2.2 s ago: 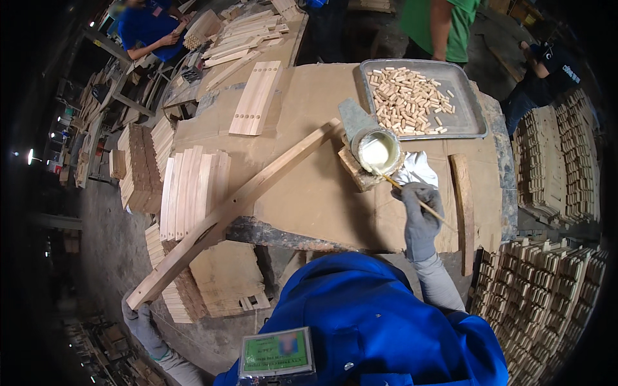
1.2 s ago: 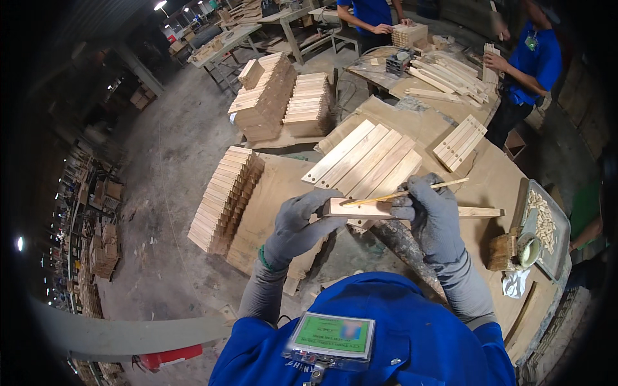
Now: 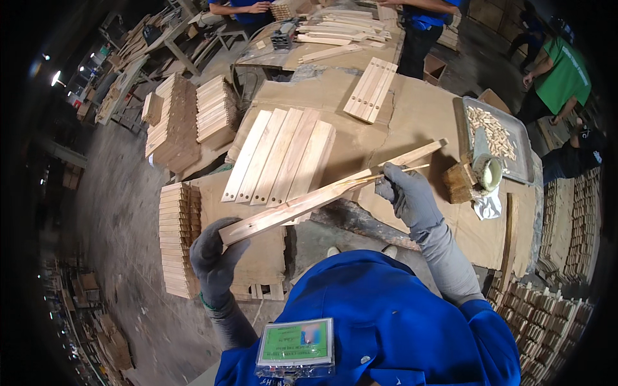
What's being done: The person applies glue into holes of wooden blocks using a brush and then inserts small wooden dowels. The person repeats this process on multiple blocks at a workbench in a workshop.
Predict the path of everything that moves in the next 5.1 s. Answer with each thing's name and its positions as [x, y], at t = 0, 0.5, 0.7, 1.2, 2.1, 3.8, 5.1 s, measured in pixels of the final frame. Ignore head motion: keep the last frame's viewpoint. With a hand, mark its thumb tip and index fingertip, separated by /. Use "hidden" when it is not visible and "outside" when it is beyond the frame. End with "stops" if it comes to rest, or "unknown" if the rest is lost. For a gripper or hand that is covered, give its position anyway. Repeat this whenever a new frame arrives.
long tapered wooden piece: [336, 190] [337, 185] [329, 190] [328, 179] [315, 192] [310, 195] [321, 188]
thin glue brush: [381, 176] [504, 181] [516, 200] [494, 221] [509, 209] [407, 181] [503, 200]
left hand: [246, 243]/[232, 221] [214, 240]/[200, 221] [177, 235]/[169, 218] [164, 212]/[155, 186] [167, 230]/[151, 204] [169, 231]/[159, 207] [178, 226]/[164, 208]
right hand: [391, 167]/[385, 169] [517, 183]/[511, 178] [517, 196]/[517, 195] [493, 217]/[497, 214] [511, 209]/[511, 206] [417, 177]/[409, 177] [508, 204]/[504, 199]

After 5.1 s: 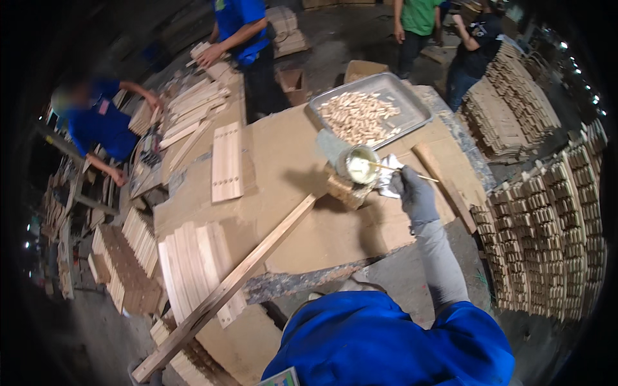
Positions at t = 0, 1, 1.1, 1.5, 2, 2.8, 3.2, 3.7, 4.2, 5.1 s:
long tapered wooden piece: [232, 282] [236, 289] [236, 288] [237, 287] [234, 289] [233, 294] [230, 298] [228, 300] [222, 305] [229, 329]
thin glue brush: [401, 171] [329, 226] [330, 223] [343, 214] [337, 218] [325, 231] [313, 255] [314, 247] [299, 274] [291, 317]
left hand: [155, 367]/[140, 359] [167, 373]/[154, 359] [168, 370]/[155, 360] [164, 370]/[153, 362] [163, 370]/[154, 362] [169, 375]/[157, 363] [168, 380]/[159, 363] [168, 382]/[158, 362] [170, 381]/[158, 363] outside
right hand: [408, 170]/[402, 169] [337, 220]/[332, 225] [340, 218]/[336, 222] [346, 209]/[343, 210] [343, 217]/[342, 216] [331, 235]/[333, 230] [319, 258]/[321, 252] [317, 255]/[319, 247] [303, 283]/[304, 271] [301, 328]/[300, 324]

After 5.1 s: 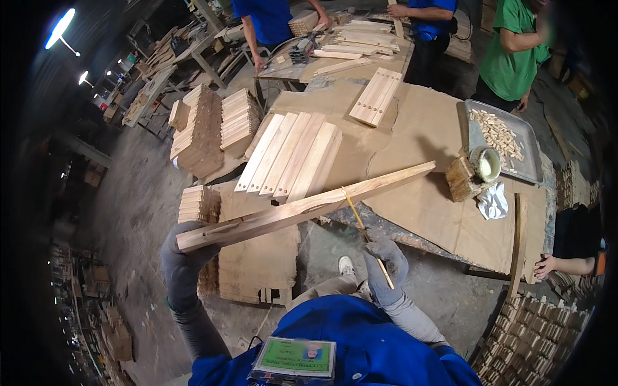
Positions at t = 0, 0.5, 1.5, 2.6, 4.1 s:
long tapered wooden piece: [309, 207] [301, 222] [276, 220] [277, 217] [282, 217]
thin glue brush: [367, 236] [353, 250] [255, 275] [279, 269] [285, 267]
left hand: [218, 247]/[205, 230] [227, 259]/[215, 241] [235, 240]/[229, 221] stops
right hand: [365, 252]/[370, 247] [347, 269]/[354, 262] [261, 293]/[254, 294] [279, 283]/[281, 271] [283, 275]/[290, 274]

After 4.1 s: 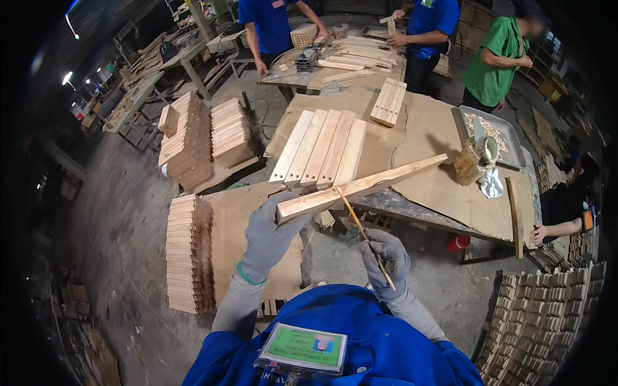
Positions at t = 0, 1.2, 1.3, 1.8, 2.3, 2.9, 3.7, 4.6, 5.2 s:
long tapered wooden piece: [365, 185] [370, 189] [370, 187] [376, 186] [375, 185] [383, 183] [379, 179] [382, 174] [382, 174]
thin glue brush: [365, 238] [340, 255] [329, 263] [399, 219] [424, 205] [414, 213] [442, 187] [452, 180] [446, 189]
left hand: [306, 217]/[298, 197] [310, 222]/[302, 201] [307, 220]/[300, 201] [299, 220]/[292, 202] [296, 222]/[289, 206] [293, 227]/[289, 209] [279, 214]/[271, 198] [284, 212]/[275, 195] [284, 209]/[277, 191]
right hand: [361, 248]/[375, 242] [338, 282]/[344, 274] [335, 287]/[337, 279] [397, 222]/[401, 218] [423, 206]/[425, 200] [413, 217]/[417, 212] [447, 188]/[445, 187] [454, 181]/[455, 182] [446, 191]/[449, 189]

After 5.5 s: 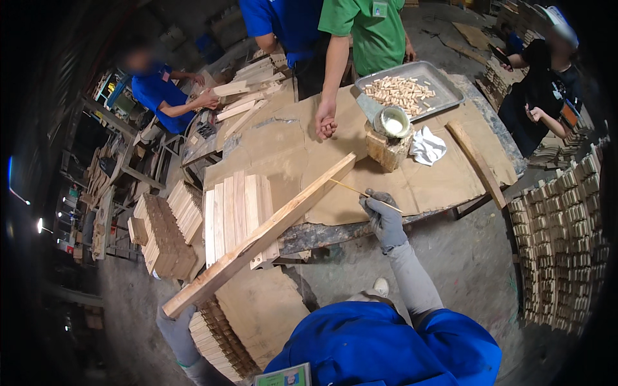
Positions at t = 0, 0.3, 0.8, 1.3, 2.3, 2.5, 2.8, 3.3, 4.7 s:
long tapered wooden piece: [268, 231] [244, 198] [243, 139] outside outside outside outside outside hidden
thin glue brush: [366, 196] [408, 194] [480, 214] [491, 217] [450, 161] stops
left hand: [190, 307]/[178, 294] [147, 243]/[134, 227] [130, 133]/[126, 118] [167, 95]/[155, 88] [327, 195]/[310, 185] [328, 197]/[310, 186] [330, 194]/[312, 182] [326, 196]/[309, 186] [320, 195]/[307, 187]
right hand: [373, 201]/[376, 196] [418, 200]/[417, 192] [485, 218]/[484, 209] [487, 207]/[485, 193] [440, 172]/[443, 161] stops

